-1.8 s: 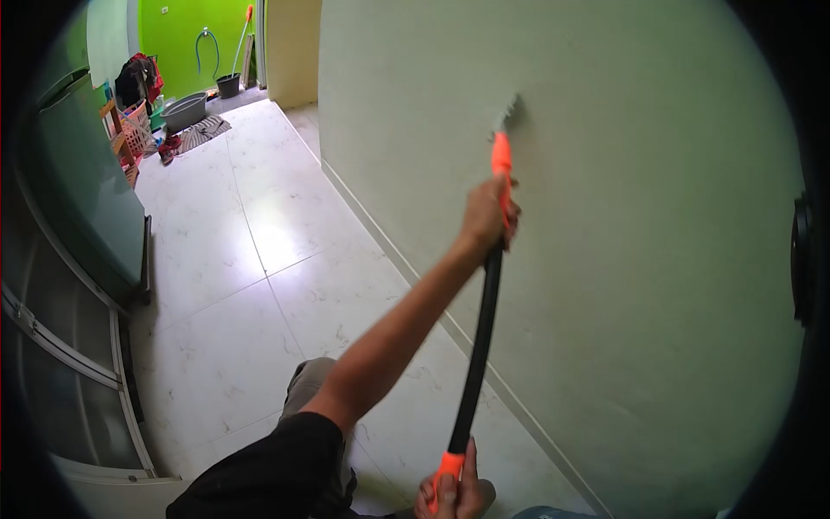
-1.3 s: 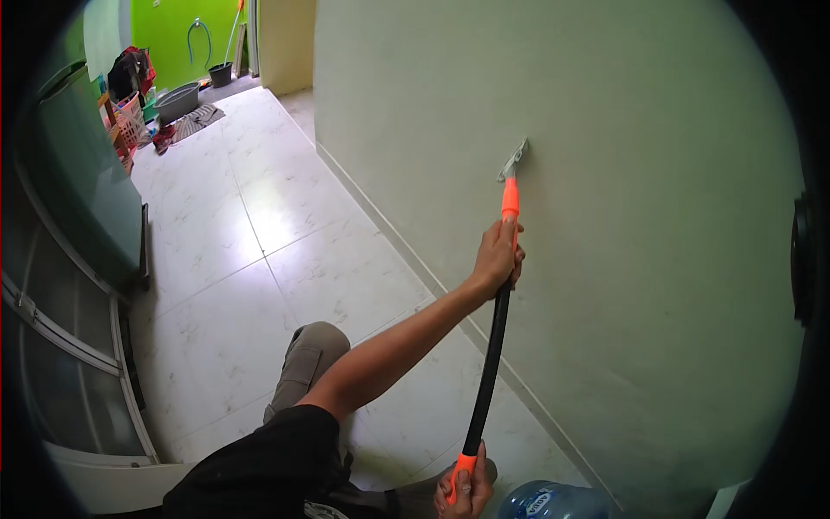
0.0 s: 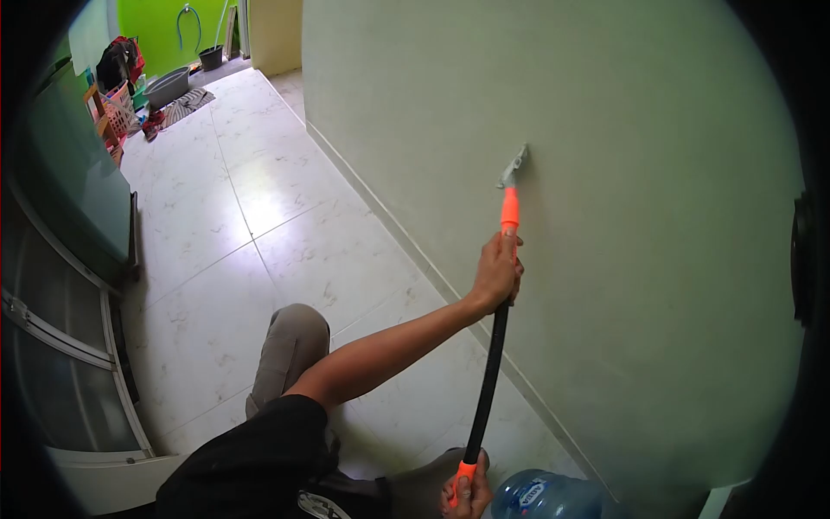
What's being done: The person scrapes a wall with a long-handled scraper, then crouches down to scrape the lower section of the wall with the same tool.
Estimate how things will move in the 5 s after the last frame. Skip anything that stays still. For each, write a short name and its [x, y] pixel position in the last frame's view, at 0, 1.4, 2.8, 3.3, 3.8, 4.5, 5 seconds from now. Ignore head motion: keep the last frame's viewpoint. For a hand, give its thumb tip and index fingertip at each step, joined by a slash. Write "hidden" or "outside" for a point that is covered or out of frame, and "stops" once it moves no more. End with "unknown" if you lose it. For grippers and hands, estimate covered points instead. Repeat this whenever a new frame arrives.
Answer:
orange and black long-handled scraper: [501, 314] [503, 302] [503, 368] [425, 257] [495, 348] [500, 376] [522, 356]
left hand: [506, 223]/[517, 241] [508, 217]/[517, 235] [511, 292]/[518, 306] [424, 194]/[432, 205] [491, 272]/[499, 287] [510, 320]/[515, 335] [533, 286]/[540, 299]
right hand: [460, 481]/[476, 454] [477, 450]/[486, 430] [473, 496]/[479, 483] [431, 386]/[444, 361] [478, 481]/[491, 461] [458, 499]/[454, 501] [484, 500]/[476, 499]

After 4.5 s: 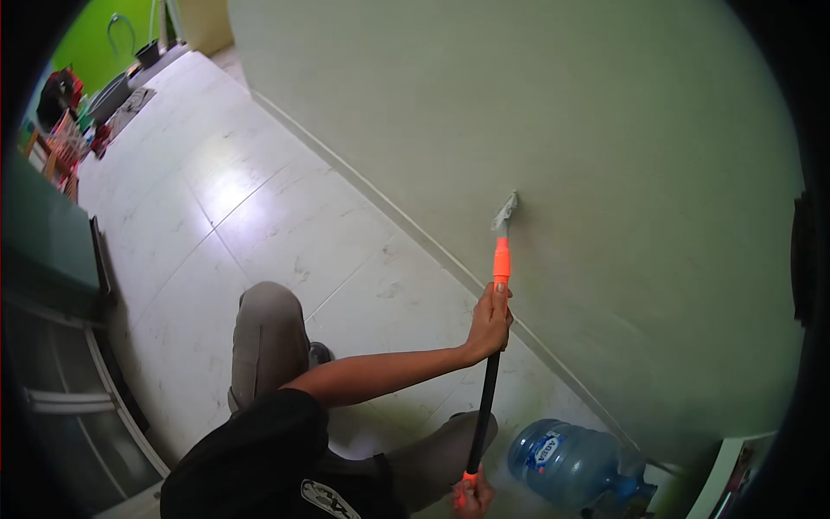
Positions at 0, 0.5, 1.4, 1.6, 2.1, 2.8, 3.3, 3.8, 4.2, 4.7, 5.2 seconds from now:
orange and black long-handled scraper: [495, 348] [519, 334] [557, 376] [573, 391] [556, 355] [532, 337] [573, 387] [530, 350] [564, 395] [540, 401] [549, 376]
left hand: [500, 284]/[508, 297] [525, 248]/[534, 260] [574, 310]/[573, 317] [592, 336]/[583, 341] [567, 293]/[557, 299] [536, 270]/[527, 278] [583, 331]/[572, 333] [531, 281]/[524, 290] [582, 350]/[571, 346] [565, 354]/[551, 353] [570, 321]/[555, 327]
right hand: [468, 481]/[464, 484] [492, 487]/[484, 486] [526, 497]/[537, 479] [542, 507]/[546, 496] [539, 493]/[550, 474] [538, 474]/[549, 456] [551, 511]/[554, 502] [535, 484]/[547, 466] outside/[532, 514] [505, 514]/[514, 499] [518, 500]/[529, 488]

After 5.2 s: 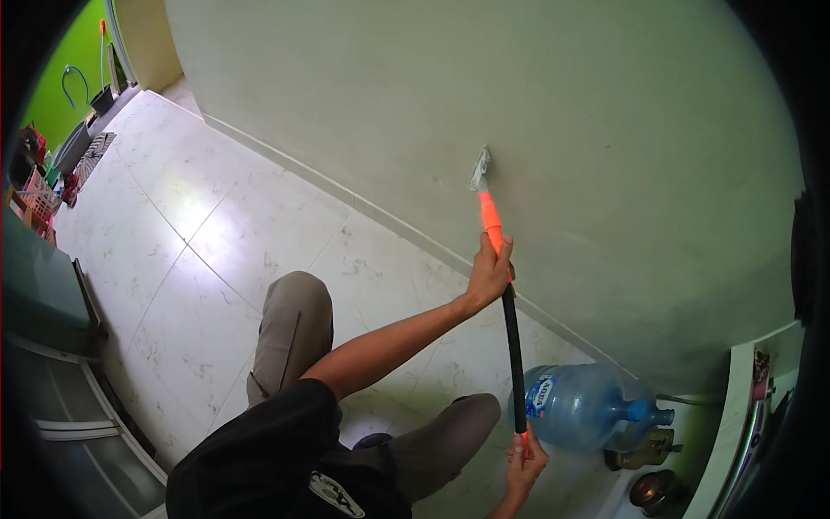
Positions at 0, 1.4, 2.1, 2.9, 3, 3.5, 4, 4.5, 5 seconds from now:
orange and black long-handled scraper: [508, 296] [561, 336] [544, 304] [498, 277] [495, 280] [522, 311] [503, 290] [523, 298] [535, 319]
left hand: [510, 235]/[500, 247] [561, 280]/[548, 287] [537, 249]/[525, 253] [487, 217]/[481, 222] [482, 217]/[477, 226] [522, 250]/[509, 258] [503, 233]/[491, 236] [521, 239]/[509, 239] [539, 252]/[522, 258]
right hand: [518, 437]/[527, 424] [583, 468]/[584, 460] [572, 444]/[574, 434] [540, 413]/[549, 396] [533, 417]/[543, 400] [544, 451]/[553, 436] [522, 427]/[530, 416] [536, 439]/[545, 426] [543, 447]/[543, 437]

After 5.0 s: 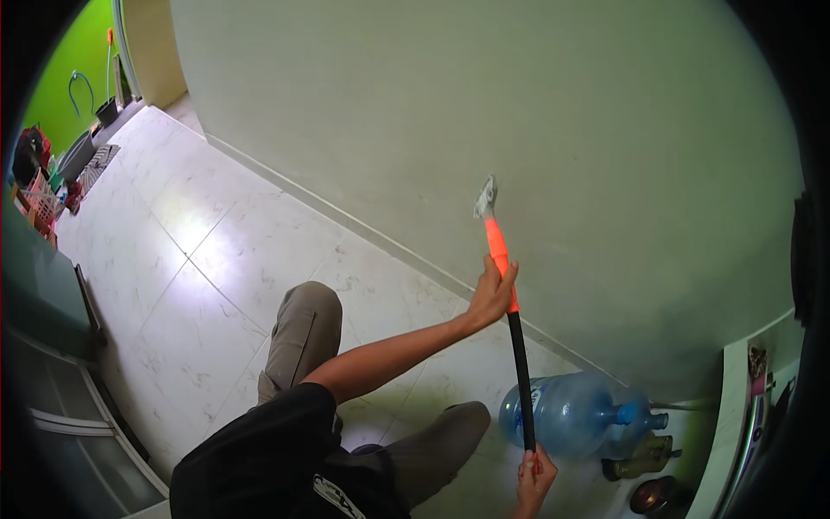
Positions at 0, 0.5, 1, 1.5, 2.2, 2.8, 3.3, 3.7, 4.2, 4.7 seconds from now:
orange and black long-handled scraper: [515, 324] [499, 304] [445, 251] [392, 241] [381, 295] [495, 331] [500, 333] [506, 335] [515, 338] [530, 332]
left hand: [515, 261]/[500, 267] [495, 245]/[483, 253] [426, 206]/[421, 217] [400, 188]/[391, 197] [400, 295]/[404, 284] [468, 219]/[458, 177] [426, 247]/[444, 213] [506, 235]/[535, 206] [454, 304]/[472, 272] [394, 408]/[384, 392]
right hand: [529, 449]/[529, 441] [522, 427]/[526, 420] [513, 357]/[518, 351] [404, 346]/[411, 357] [377, 334]/[381, 347] [441, 342]/[436, 363] [443, 346]/[435, 365] unknown

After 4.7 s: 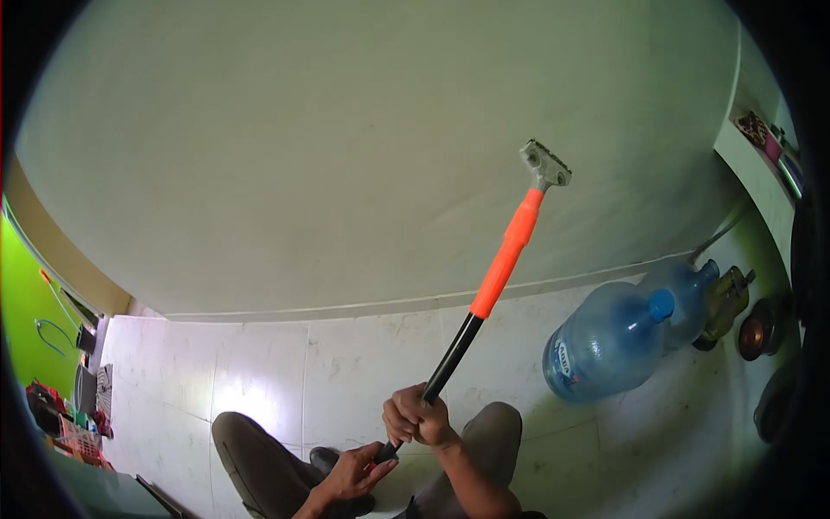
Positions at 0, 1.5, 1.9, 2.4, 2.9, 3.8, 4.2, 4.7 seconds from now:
orange and black long-handled scraper: [477, 315] [310, 351] [321, 326] [310, 322] [353, 304] [326, 333] [306, 334] [304, 330]
left hand: [393, 464]/[380, 453] [249, 456]/[247, 434] [263, 436]/[259, 415] [255, 420]/[251, 401] [287, 407]/[284, 386] [277, 439]/[271, 420] [259, 437]/[254, 418] [262, 428]/[257, 410]
right hand: [413, 393]/[416, 415] [320, 320]/[322, 310] [327, 300]/[329, 294] [311, 299]/[321, 286] [358, 273]/[363, 263] [324, 308]/[338, 291] [300, 309]/[319, 292] [302, 303]/[315, 289]

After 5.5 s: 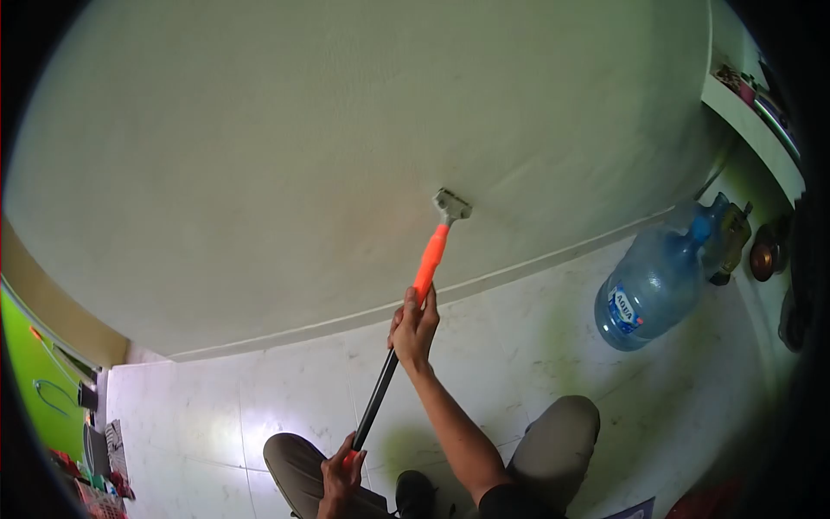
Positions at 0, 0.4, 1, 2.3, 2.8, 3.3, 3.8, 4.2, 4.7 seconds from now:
orange and black long-handled scraper: [406, 327] [422, 308] [456, 286] [441, 313] [455, 306] [509, 259] [474, 275] [437, 297] [430, 299]
left hand: [363, 456]/[351, 435] [370, 440]/[358, 418] [398, 434]/[387, 413] [385, 455]/[375, 434] [389, 453]/[384, 437] [444, 441]/[430, 418] [411, 459]/[399, 434] [389, 456]/[378, 439] [377, 443]/[366, 421]
right hand: [415, 287]/[416, 274] [437, 265]/[437, 256] [465, 239]/[462, 233] [457, 269]/[445, 269] [477, 257]/[464, 253] [518, 195]/[507, 208] [482, 209]/[473, 225] [442, 236]/[438, 249] [451, 234]/[438, 246]

